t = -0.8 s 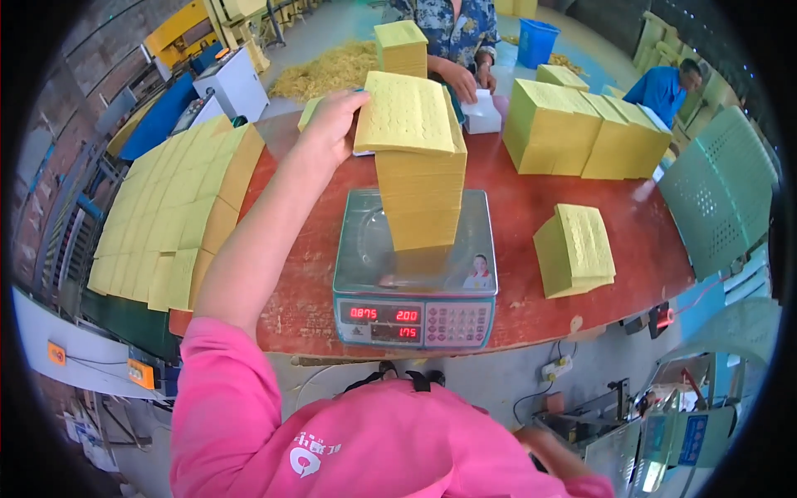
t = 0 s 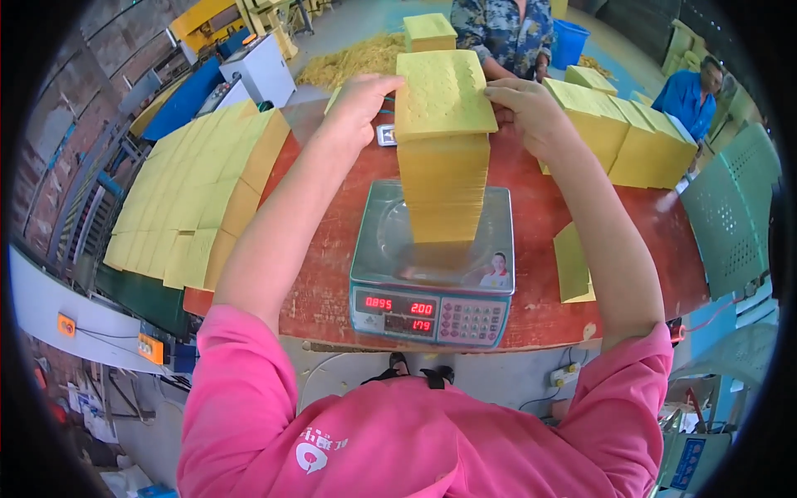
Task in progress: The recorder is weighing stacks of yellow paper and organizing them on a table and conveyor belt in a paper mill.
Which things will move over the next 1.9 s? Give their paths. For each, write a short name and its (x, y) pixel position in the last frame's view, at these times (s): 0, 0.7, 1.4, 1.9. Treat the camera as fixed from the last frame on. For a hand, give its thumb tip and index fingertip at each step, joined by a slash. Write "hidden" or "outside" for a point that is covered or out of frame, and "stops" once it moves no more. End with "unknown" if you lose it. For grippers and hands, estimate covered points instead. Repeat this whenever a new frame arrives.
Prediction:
thin bundle of yellow paper: (443, 93) (447, 110) (443, 112) hidden
left hand: (400, 76)/(403, 82) (409, 96)/(404, 108) (367, 120)/(370, 136) (296, 325)/(300, 329)
right hand: (486, 88)/(478, 92) (487, 109)/(481, 111) (517, 122)/(508, 117) (543, 305)/(536, 297)

